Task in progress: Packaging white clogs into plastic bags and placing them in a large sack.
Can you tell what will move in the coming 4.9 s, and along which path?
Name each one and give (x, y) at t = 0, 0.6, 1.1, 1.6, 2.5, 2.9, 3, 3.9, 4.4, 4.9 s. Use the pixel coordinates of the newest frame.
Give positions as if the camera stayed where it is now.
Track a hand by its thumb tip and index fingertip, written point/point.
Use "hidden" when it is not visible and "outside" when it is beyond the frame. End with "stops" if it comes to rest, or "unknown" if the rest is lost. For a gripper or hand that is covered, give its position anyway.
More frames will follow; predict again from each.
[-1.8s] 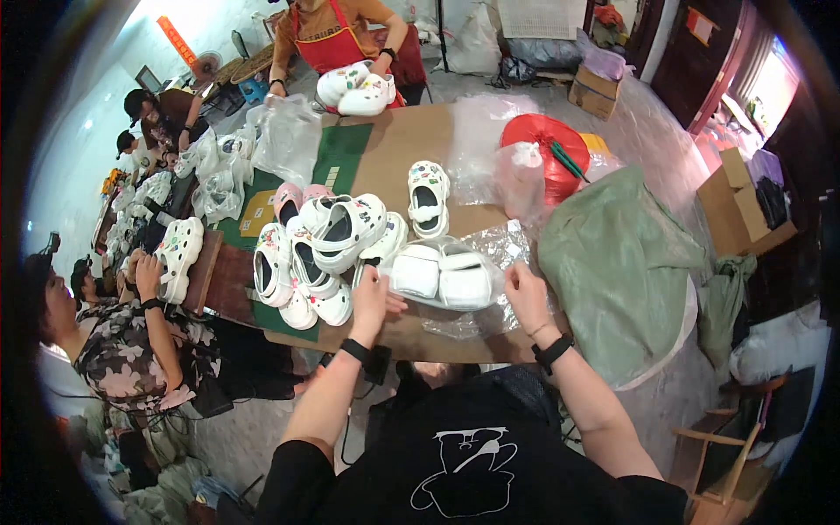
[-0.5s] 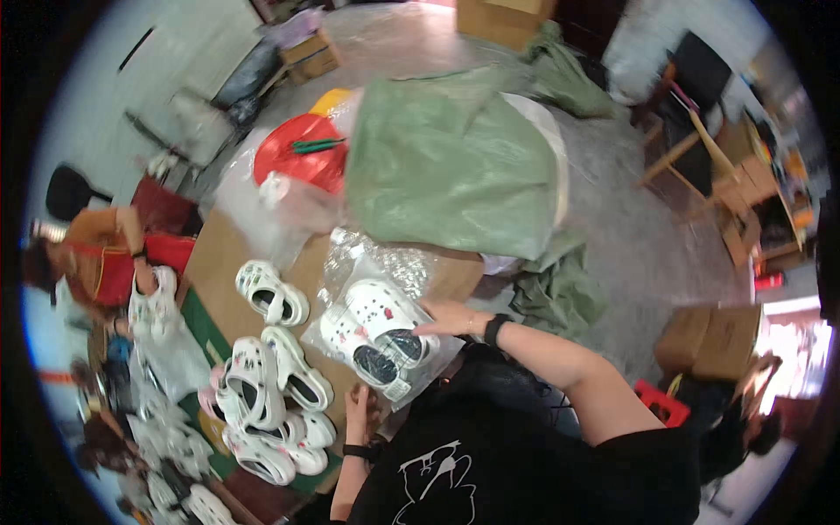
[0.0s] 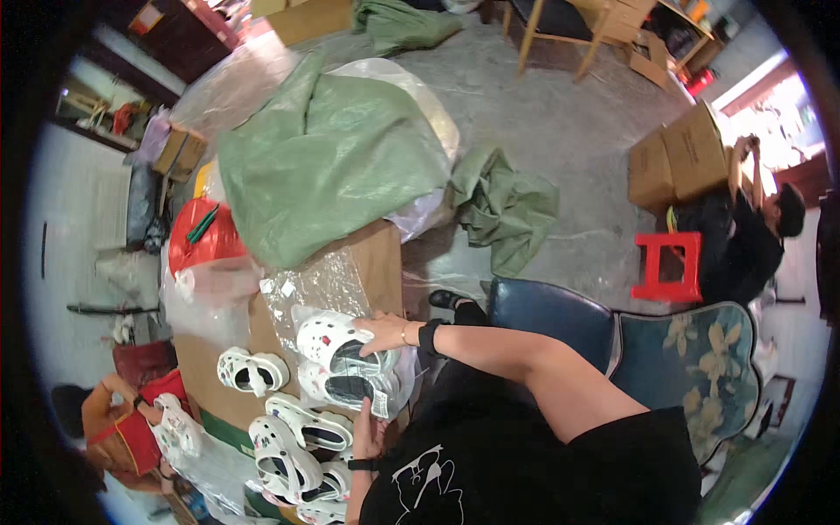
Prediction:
bagged pair of white clogs: (348, 364) (421, 259) (555, 238) (554, 270) (509, 266) hidden hidden hidden hidden hidden
crumpled green woven sack: (504, 207) (504, 207) (504, 207) (503, 197) (487, 197) (497, 238) (499, 238) (443, 193) (433, 202) (481, 164)
left hand: (365, 401)/(380, 396) (384, 335)/(382, 317) (458, 219)/(461, 216) (470, 203)/(463, 201) (494, 210)/(493, 214) (460, 255)/(459, 247) (463, 223)/(463, 223) (411, 69)/(404, 52) (375, 186)/(374, 171) (380, 405)/(368, 405)
right hand: (365, 358)/(354, 323) (493, 258)/(481, 230) (598, 255)/(598, 244) (588, 282)/(588, 279) (539, 257)/(524, 260) (533, 249)/(521, 244) (547, 249)/(535, 245) (529, 258)/(529, 265) (474, 252)/(484, 254) (512, 222)/(514, 218)

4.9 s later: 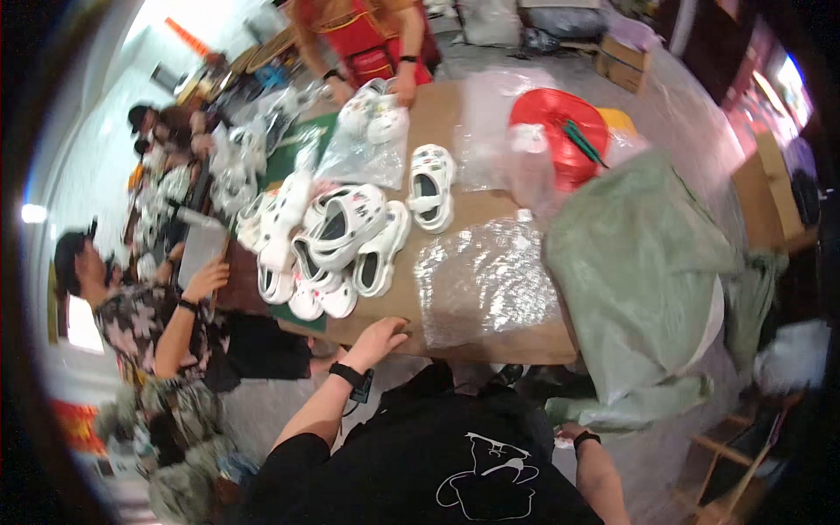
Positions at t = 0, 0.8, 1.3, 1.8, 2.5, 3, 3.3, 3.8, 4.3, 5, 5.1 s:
white clog with flower and star charms: hidden (277, 207) (277, 207) (278, 204) (280, 207) (266, 215) (296, 219) (283, 231) (281, 216) stops
white clog with round green charm: (348, 223) (348, 223) (348, 223) (343, 218) (352, 208) (352, 198) (388, 236) (368, 226) (340, 208) (296, 200) (294, 201)
white clog with purple charm: (382, 245) (382, 245) (382, 245) (379, 227) (390, 225) hidden hidden hidden (373, 223) (384, 224) (381, 223)
left hand: (408, 336)/(408, 321) (273, 259)/(276, 256) (278, 239)/(266, 224) (278, 237)/(275, 218) (285, 236)/(286, 229) (280, 247)/(275, 238) (302, 279)/(302, 265) (297, 274)/(292, 263) (293, 249)/(287, 240) (271, 238)/(270, 230) (269, 238)/(268, 231)
right hand: (558, 442)/(561, 442) (468, 307)/(468, 294) (376, 266)/(366, 233) (375, 264)/(379, 245) (382, 265)/(386, 246) (379, 263)/(380, 241) (393, 269)/(399, 260) (354, 239)/(371, 222) (348, 235)/(354, 222) (372, 246)/(384, 234) (368, 247)/(380, 234)

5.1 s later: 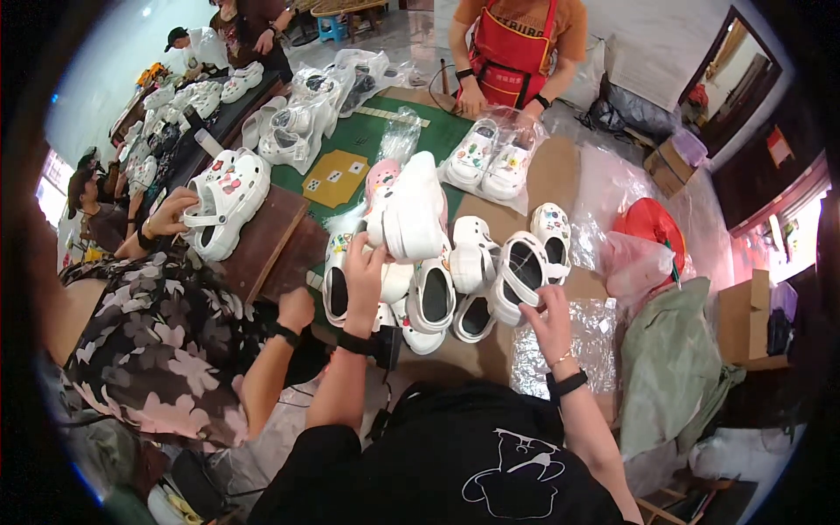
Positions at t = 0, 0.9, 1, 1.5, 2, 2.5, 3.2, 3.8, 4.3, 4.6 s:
white clog with round green charm: (419, 210) (463, 229) (463, 229) (465, 231) (445, 229) (417, 221) (443, 213) (459, 223) stops
white clog with purple charm: (518, 277) (519, 246) (519, 246) (551, 263) (539, 310) (548, 337) (530, 337) (525, 330) (517, 331) (567, 357)
white clog with yellow charm: (472, 253) (472, 253) (472, 253) (472, 253) (472, 253) (472, 253) (474, 257) (487, 293) (489, 304) (539, 337)
left hand: (385, 248)/(379, 235) (413, 287)/(403, 260) (430, 291)/(423, 262) (451, 262)/(444, 234) (444, 293)/(432, 274) (426, 272)/(418, 252) (444, 266)/(447, 242) (471, 324)/(467, 284) (461, 316)/(467, 284) (518, 339)/(523, 312)
right hand: (525, 306)/(537, 297) (523, 282)/(539, 261) (522, 275)/(537, 257) (552, 325)/(565, 306) (562, 328)/(566, 313) (567, 343)/(571, 324) (488, 276)/(496, 267) (493, 349)/(500, 339) (547, 338)/(547, 324) (599, 359)/(600, 345)

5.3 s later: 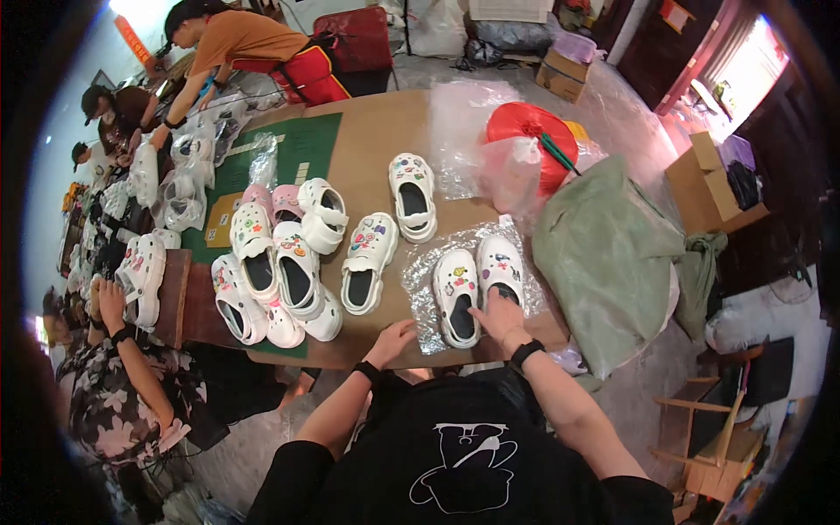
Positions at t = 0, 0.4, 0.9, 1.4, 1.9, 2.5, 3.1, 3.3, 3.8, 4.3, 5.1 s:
white clog with purple charm: (500, 273) (519, 280) (530, 285) (532, 286) (531, 290) (534, 286) (538, 292) (536, 294) (536, 285) (513, 288) (514, 295)
white clog with yellow charm: (457, 297) (474, 299) (486, 313) (491, 313) (491, 315) (500, 312) (503, 312) (503, 312) (496, 310) (481, 317) (472, 324)
white clog with colorful charms: (369, 261) (369, 261) (369, 261) (366, 222) (369, 210) (359, 219) stops
white clog with pink bow charms: (144, 278) (144, 278) (144, 278) (144, 278) (144, 278) (144, 278) (144, 278) (144, 278) (144, 278) (144, 278) (158, 263)
left hand: (415, 332)/(414, 321) (400, 317)/(397, 293) (389, 281)/(383, 264) (397, 246)/(388, 223) (400, 236)/(399, 224) (365, 307)/(367, 291) (355, 327)/(353, 318) (366, 338)/(365, 329) (364, 341)/(365, 330) (312, 289)/(314, 282) (133, 266)/(135, 267)
right hand: (475, 309)/(493, 301) (500, 306)/(511, 295) (513, 320)/(524, 307) (518, 325)/(528, 312) (514, 328)/(528, 314) (526, 319)/(535, 305) (545, 308)/(547, 299) (555, 292)/(559, 282) (515, 317)/(539, 303) (512, 318)/(518, 305) (509, 320)/(521, 306)

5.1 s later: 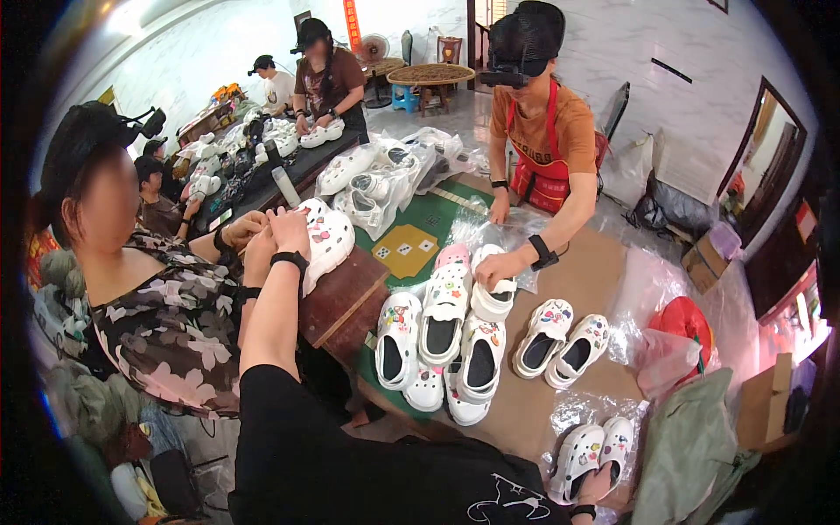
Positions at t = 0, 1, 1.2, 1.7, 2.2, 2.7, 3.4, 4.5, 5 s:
white clog with pink bow charms: (325, 241) (332, 259) (338, 263) (335, 267) (342, 266) (349, 265) hidden (506, 311) (506, 311)
clear plastic bag: hidden hidden hidden hidden hidden hidden (347, 242) (599, 362) (583, 404)
left hand: (297, 223)/(298, 225) (296, 233)/(289, 234) (307, 240)/(299, 236) (304, 247)/(300, 247) (306, 245)/(302, 244) (312, 245)/(313, 246) (332, 227)/(342, 213) (542, 324)/(548, 317) (577, 390)/(586, 398)
right hand: (595, 468)/(609, 461) (591, 468)/(604, 460) (591, 469)/(605, 461) (590, 470)/(606, 459) (598, 447)/(602, 442) (391, 297)/(374, 265) (410, 278)/(395, 265) (649, 411)/(654, 384) (620, 398)/(634, 371)

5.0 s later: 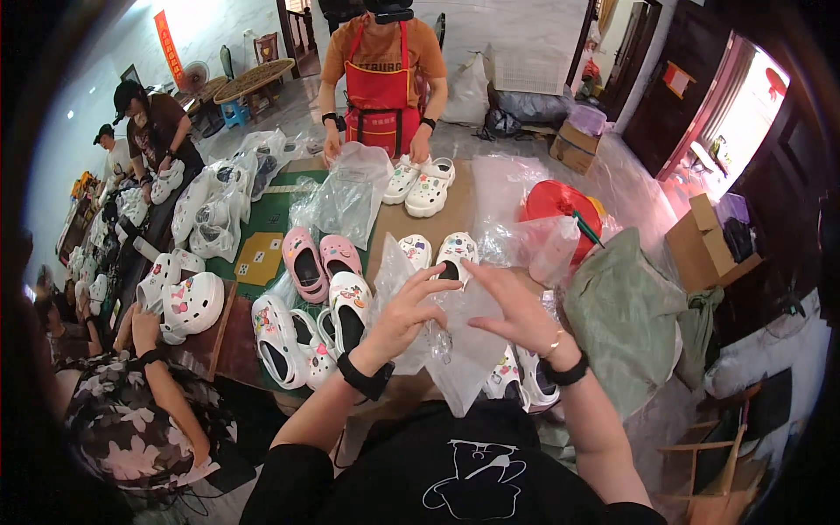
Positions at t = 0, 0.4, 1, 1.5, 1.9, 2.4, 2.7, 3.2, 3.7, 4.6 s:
white clog with purple charm: (538, 378) (538, 378) (538, 378) (538, 378) (542, 353) (536, 354) (538, 352) (604, 349) (527, 333) (556, 300)
white clog with yellow charm: (503, 378) (503, 378) (503, 378) (503, 378) (495, 384) (491, 383) (492, 381) (554, 368) (476, 378) (492, 305)
clear plastic bag: (440, 328) (450, 326) (476, 310) (454, 302) (455, 307) (462, 306) (461, 306) (467, 302) (456, 285) (519, 286)
left hand: (429, 316)/(441, 322) (442, 349)/(429, 311) (444, 333)/(446, 316) (434, 351)/(436, 346) (443, 337)/(447, 326) (448, 326)/(451, 318) (442, 323)/(445, 314) (446, 311)/(449, 301) (464, 326)/(473, 315) (484, 338)/(482, 303)
right hand: (479, 307)/(476, 275) (492, 287)/(498, 279) (531, 310)/(536, 314) (532, 336)/(541, 337) (506, 382)/(527, 373) (506, 380)/(518, 368) (511, 378)/(520, 369) (579, 376)/(589, 370) (510, 373)/(514, 361) (521, 328)/(531, 316)

